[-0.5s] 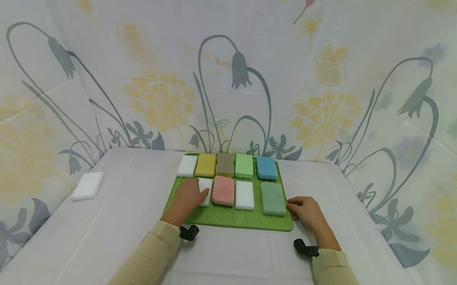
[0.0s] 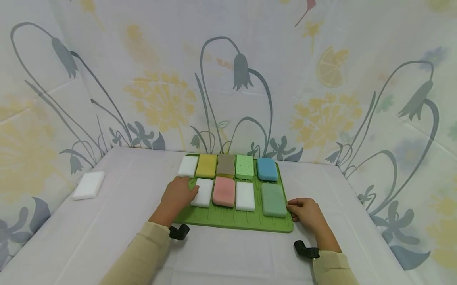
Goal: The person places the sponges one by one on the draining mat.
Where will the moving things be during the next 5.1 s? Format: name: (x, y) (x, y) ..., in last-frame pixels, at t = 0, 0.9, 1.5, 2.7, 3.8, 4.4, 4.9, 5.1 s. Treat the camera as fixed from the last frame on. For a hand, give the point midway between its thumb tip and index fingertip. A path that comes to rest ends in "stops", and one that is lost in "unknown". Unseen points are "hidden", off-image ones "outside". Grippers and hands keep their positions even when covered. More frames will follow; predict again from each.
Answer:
white rectangular sponge: (89, 185) (89, 185) (89, 185) (89, 183) (98, 183) (109, 183) (119, 184) (124, 183)
left hand: (196, 183) (162, 179) (136, 178) (101, 183) (108, 184) (118, 184) (128, 183) (133, 183)

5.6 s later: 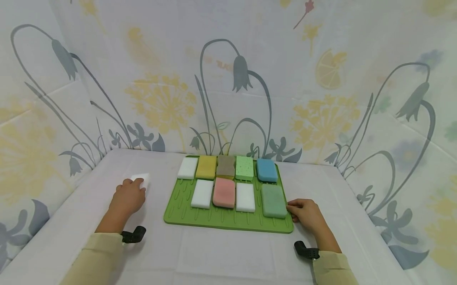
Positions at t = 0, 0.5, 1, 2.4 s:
white rectangular sponge: (137, 185) (149, 186) (160, 187) hidden
left hand: (145, 185) (156, 185) (167, 187) unknown

